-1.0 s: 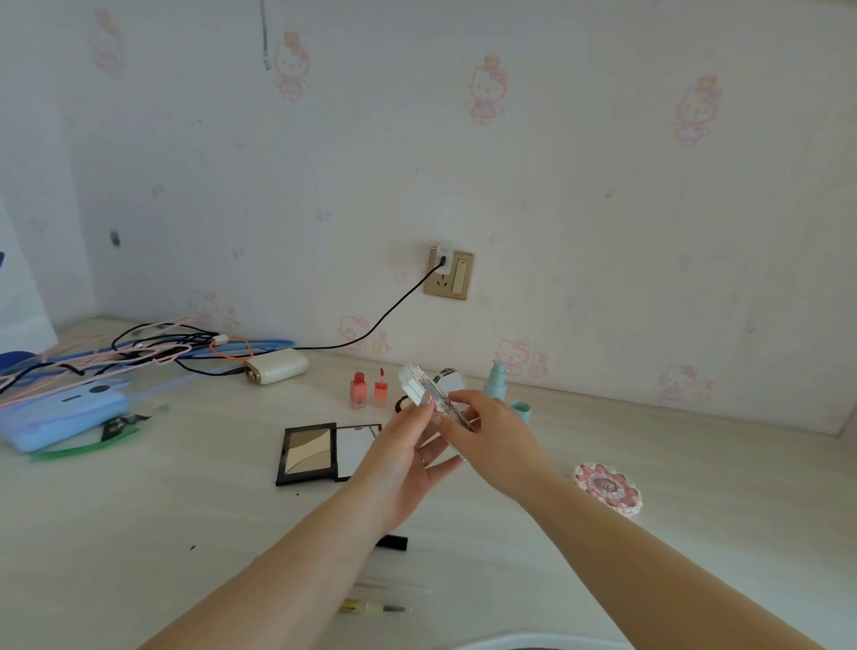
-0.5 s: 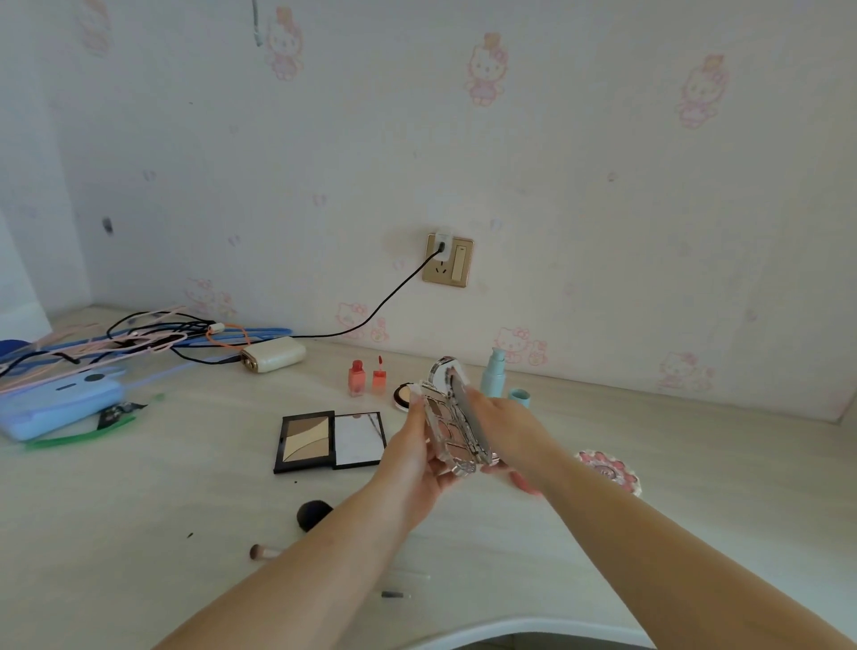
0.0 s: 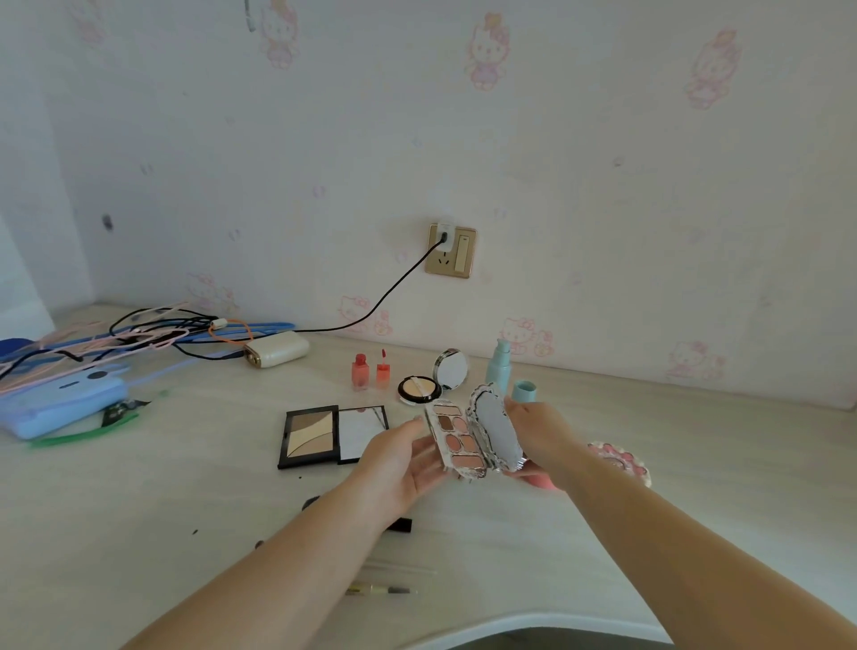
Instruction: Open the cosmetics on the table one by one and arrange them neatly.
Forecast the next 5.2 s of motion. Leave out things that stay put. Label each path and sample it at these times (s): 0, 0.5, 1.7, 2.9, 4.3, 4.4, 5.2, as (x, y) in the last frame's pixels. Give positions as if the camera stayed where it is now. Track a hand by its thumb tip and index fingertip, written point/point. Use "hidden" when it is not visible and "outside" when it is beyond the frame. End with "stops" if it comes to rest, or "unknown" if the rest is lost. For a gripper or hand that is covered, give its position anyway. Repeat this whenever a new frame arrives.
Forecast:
ornate silver eyeshadow palette: (471, 436) (459, 451) stops
round pink blush compact: (540, 480) (540, 480) (540, 480) (595, 441) (591, 460) (590, 464) (536, 442)
left hand: (428, 424)/(442, 430) (430, 444)/(447, 439) (507, 454)/(524, 447) (575, 427)/(598, 431) (558, 451)/(570, 431) (558, 460)/(570, 441) (542, 479)/(541, 455)
right hand: (503, 398)/(497, 423) (487, 412)/(486, 436) (559, 412)/(553, 403) (584, 456)/(588, 411) (650, 448)/(622, 437) (651, 448)/(622, 439) (577, 417)/(554, 420)

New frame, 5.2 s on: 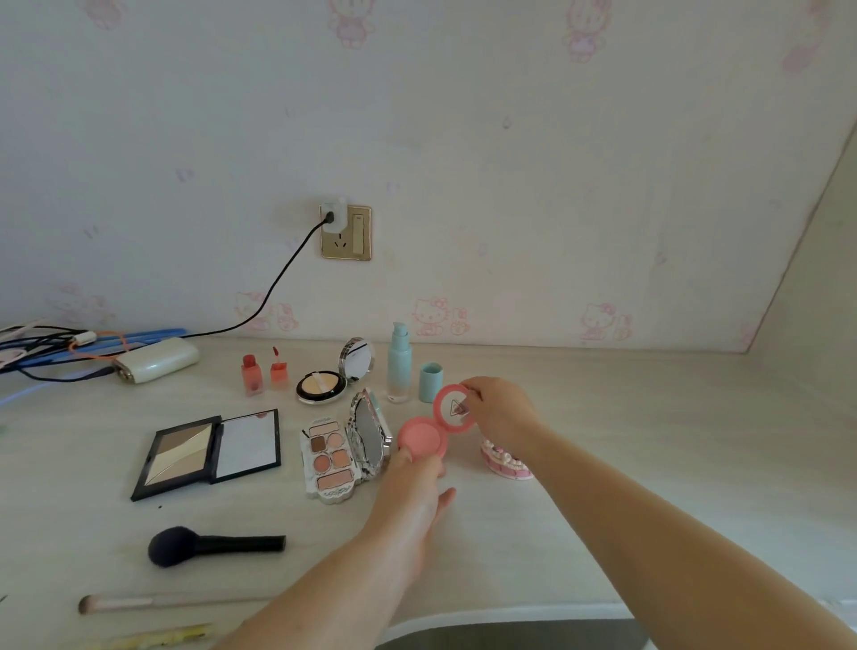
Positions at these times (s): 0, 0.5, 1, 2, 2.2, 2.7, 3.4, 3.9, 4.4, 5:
ornate pink and white powder compact: (505, 460) (505, 460) (505, 460) (557, 413) (577, 421) (570, 427) (560, 436) (538, 438) stops
left hand: (434, 469)/(436, 443) (435, 463)/(427, 443) (471, 476)/(461, 432) (523, 397)/(567, 412) (542, 402)/(588, 423) (547, 408)/(591, 425) (516, 438)/(536, 437) (503, 447)/(511, 429) (512, 446)/(533, 441) (508, 448)/(508, 436)
right hand: (474, 398)/(454, 403) (467, 405)/(455, 412) (534, 396)/(527, 372) (534, 425)/(546, 391) (549, 432)/(559, 395) (553, 431)/(558, 395) (635, 395)/(597, 412) (597, 400)/(574, 408) (588, 398)/(570, 410) (595, 406)/(578, 413)

